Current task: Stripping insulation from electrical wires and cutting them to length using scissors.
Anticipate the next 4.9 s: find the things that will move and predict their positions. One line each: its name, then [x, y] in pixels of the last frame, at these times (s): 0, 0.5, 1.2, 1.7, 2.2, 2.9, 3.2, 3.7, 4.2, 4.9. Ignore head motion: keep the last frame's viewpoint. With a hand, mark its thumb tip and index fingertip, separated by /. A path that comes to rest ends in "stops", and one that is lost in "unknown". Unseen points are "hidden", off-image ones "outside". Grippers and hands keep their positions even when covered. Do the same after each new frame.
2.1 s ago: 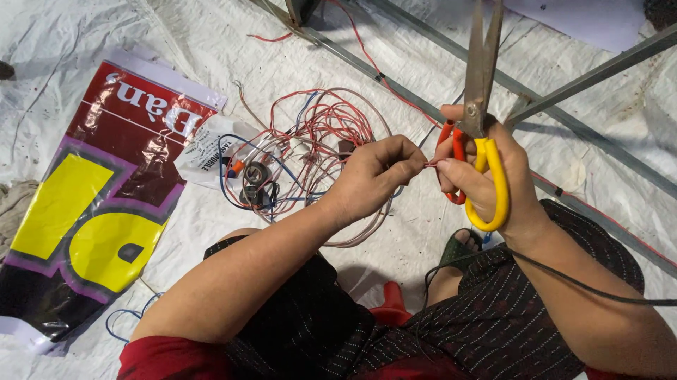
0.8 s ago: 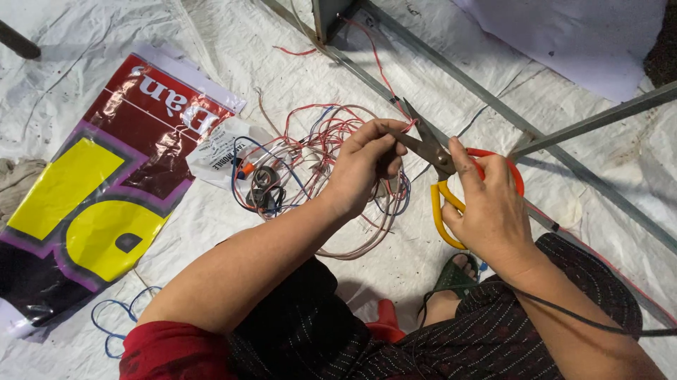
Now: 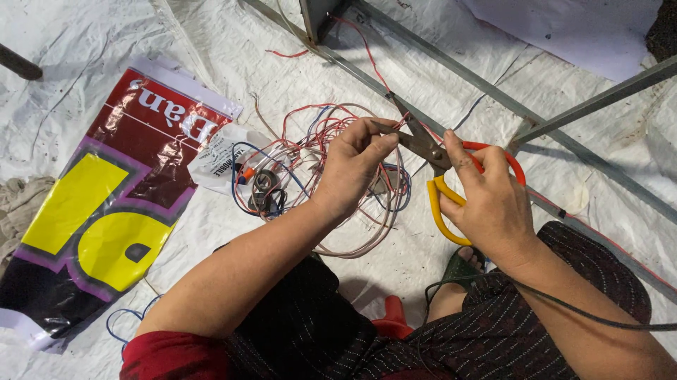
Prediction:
scissors with red and yellow handles: [439, 158] [445, 155] [444, 155] [491, 136] [488, 138] [477, 140] [485, 134] [504, 129] [501, 129] [493, 136]
short red and white wire: [398, 127] [395, 126] [402, 135] [423, 164] [433, 178] [430, 178] [422, 180] [439, 172] stops
left hand: [399, 140]/[398, 126] [396, 137]/[397, 130] [394, 145]/[395, 142] [412, 172]/[422, 163] [440, 191]/[436, 178] [425, 169]/[420, 173] [413, 151]/[417, 164] [431, 177]/[435, 175] [432, 181]/[433, 183] [431, 182]/[432, 185]
right hand: [438, 191]/[444, 135] [442, 190]/[451, 132] [417, 210]/[455, 125] [463, 176]/[473, 126] [452, 178]/[471, 123] [443, 182]/[466, 126] [451, 176]/[474, 124] [469, 174]/[482, 116] [463, 176]/[474, 116] [455, 181]/[467, 122]

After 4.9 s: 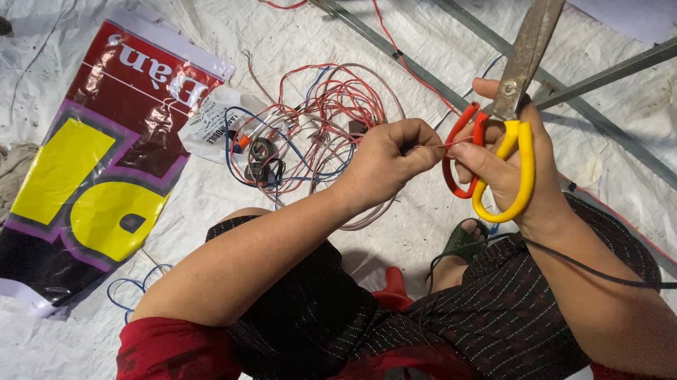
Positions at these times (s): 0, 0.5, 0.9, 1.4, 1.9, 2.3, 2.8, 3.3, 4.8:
scissors with red and yellow handles: [507, 102] [513, 96] [434, 138] [432, 143] [443, 132] [443, 130] [445, 126] [443, 128] [507, 96]
short red and white wire: [442, 147] [422, 118] [410, 100] [411, 105] [410, 100] [396, 92] [398, 92] [398, 93] [440, 132]
left hand: [435, 155]/[436, 158] [411, 122]/[414, 122] [407, 107]/[406, 101] [410, 114]/[406, 108] [405, 111]/[405, 104] [398, 98]/[397, 84] [401, 104]/[402, 89] [396, 104]/[398, 89] [430, 140]/[432, 129]
right hand: [462, 154]/[478, 86] [476, 131]/[489, 87] [477, 167]/[418, 142] [481, 170]/[415, 144] [476, 150]/[428, 140] [429, 172]/[449, 104] [427, 170]/[450, 102] [424, 170]/[448, 104] [469, 132]/[490, 84]

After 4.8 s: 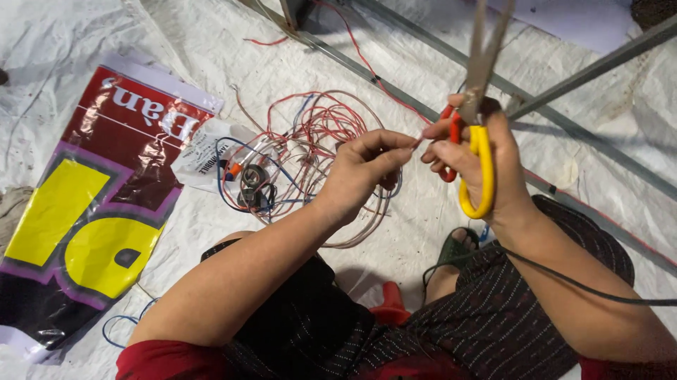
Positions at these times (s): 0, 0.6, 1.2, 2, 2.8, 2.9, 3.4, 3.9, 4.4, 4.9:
scissors with red and yellow handles: [471, 110] [454, 126] [433, 134] [418, 145] [422, 138] [430, 131] [419, 136] [417, 139] stops
short red and white wire: [415, 146] [416, 155] [389, 118] [374, 122] [371, 119] [371, 116] [373, 115] [373, 115] [374, 113] [366, 119]
left hand: [406, 153]/[408, 143] [413, 151]/[415, 151] [383, 126]/[390, 116] [368, 137]/[379, 120] [370, 122]/[377, 126] [364, 125]/[379, 113] [368, 130]/[379, 110] [370, 126]/[382, 116] [372, 125]/[378, 114] [369, 132]/[372, 122]
right hand: [439, 144]/[455, 100] [426, 161]/[441, 112] [412, 187]/[433, 109] [398, 189]/[423, 113] [403, 177]/[428, 107] [407, 176]/[437, 100] [403, 181]/[422, 107] [403, 180]/[418, 111] [406, 177]/[419, 112] [422, 163]/[413, 117]

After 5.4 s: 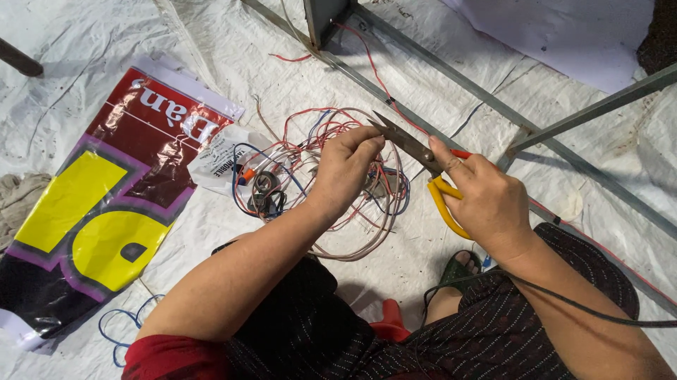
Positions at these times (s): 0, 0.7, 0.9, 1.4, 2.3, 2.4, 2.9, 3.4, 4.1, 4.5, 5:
scissors with red and yellow handles: [429, 159] [437, 157] [437, 155] [440, 161] [439, 157] [439, 157] [438, 156] [437, 157] [436, 157] [433, 159] [445, 154]
short red and white wire: [382, 136] [402, 148] [402, 144] [403, 143] [405, 142] [405, 142] [404, 139] [408, 142] [410, 140] [407, 142] [400, 142]
left hand: [379, 145]/[390, 140] [396, 156]/[405, 152] [397, 152]/[403, 145] [391, 154]/[411, 140] [402, 151]/[409, 147] [402, 150]/[406, 155] [393, 153]/[408, 141] [403, 153]/[408, 152] [405, 150]/[402, 159] [405, 149]/[404, 145] [395, 145]/[413, 135]
right hand: [442, 182]/[428, 142] [441, 190]/[437, 131] [447, 183]/[440, 133] [421, 208]/[445, 127] [421, 197]/[437, 129] [422, 195]/[438, 127] [416, 202]/[443, 124] [419, 200]/[439, 128] [420, 193]/[438, 128] [429, 183]/[435, 137] [419, 202]/[450, 125]

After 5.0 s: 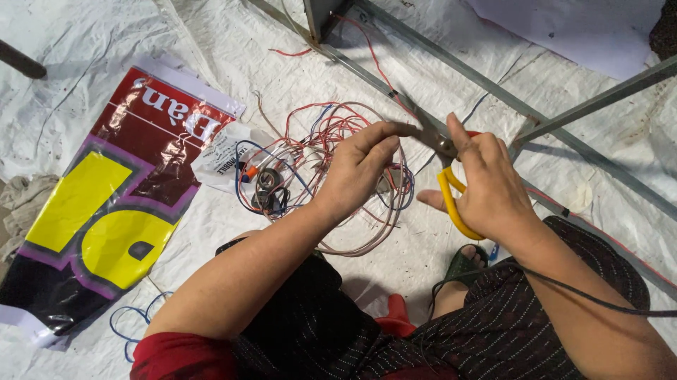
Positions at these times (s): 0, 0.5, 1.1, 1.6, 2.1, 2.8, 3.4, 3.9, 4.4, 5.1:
scissors with red and yellow handles: [446, 148] [440, 152] [438, 151] [439, 152] [437, 157] [445, 153] [441, 158] [437, 163] [486, 138] [496, 134]
short red and white wire: [400, 136] [400, 136] [408, 134] [408, 134] [405, 137] [406, 143] [401, 143] [402, 140] [427, 170] [435, 169]
left hand: [394, 140]/[413, 128] [391, 143]/[407, 135] [404, 142]/[405, 133] [404, 142]/[403, 130] [403, 144]/[399, 140] [398, 150]/[413, 138] [385, 152]/[408, 144] [394, 145]/[406, 145] [411, 178]/[434, 172] [431, 178]/[433, 169]
right hand: [420, 197]/[451, 118] [416, 202]/[439, 125] [414, 195]/[439, 121] [415, 190]/[435, 124] [427, 186]/[433, 133] [419, 201]/[446, 118] [422, 193]/[441, 130] [427, 205]/[432, 147] [453, 177]/[475, 112] [465, 166]/[476, 118]

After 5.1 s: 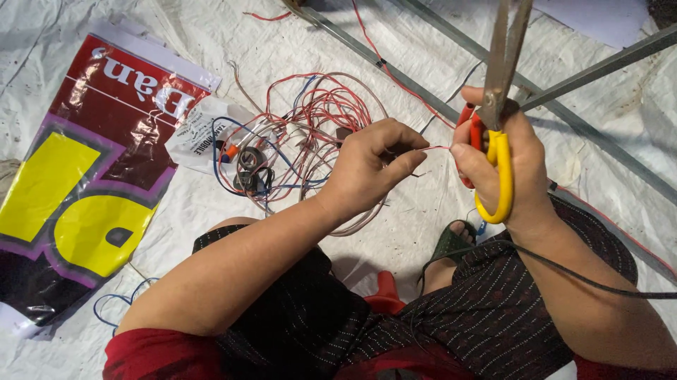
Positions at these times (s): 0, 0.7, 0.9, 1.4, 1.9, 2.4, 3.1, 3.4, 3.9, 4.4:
scissors with red and yellow handles: [492, 110] [430, 135] [428, 136] [426, 138] [429, 132] [428, 133] [452, 116] [441, 127] [431, 132] [430, 132]
short red and white wire: [427, 149] [392, 115] [389, 112] [386, 117] [393, 106] [393, 105] [395, 112] [386, 107] [392, 116] [399, 115]
left hand: [423, 159]/[425, 150] [381, 122]/[394, 111] [381, 120]/[396, 108] [377, 126]/[393, 114] [384, 120]/[392, 111] [387, 116]/[392, 113] [388, 111]/[397, 115] [376, 119]/[390, 113] [381, 126]/[397, 114] [396, 127]/[398, 116]
right hand: [459, 145]/[471, 92] [422, 185]/[430, 111] [415, 182]/[428, 111] [407, 186]/[427, 105] [411, 174]/[438, 96] [409, 169]/[438, 97] [418, 161]/[458, 83] [415, 192]/[451, 94] [406, 187]/[439, 99] [406, 198]/[438, 98]

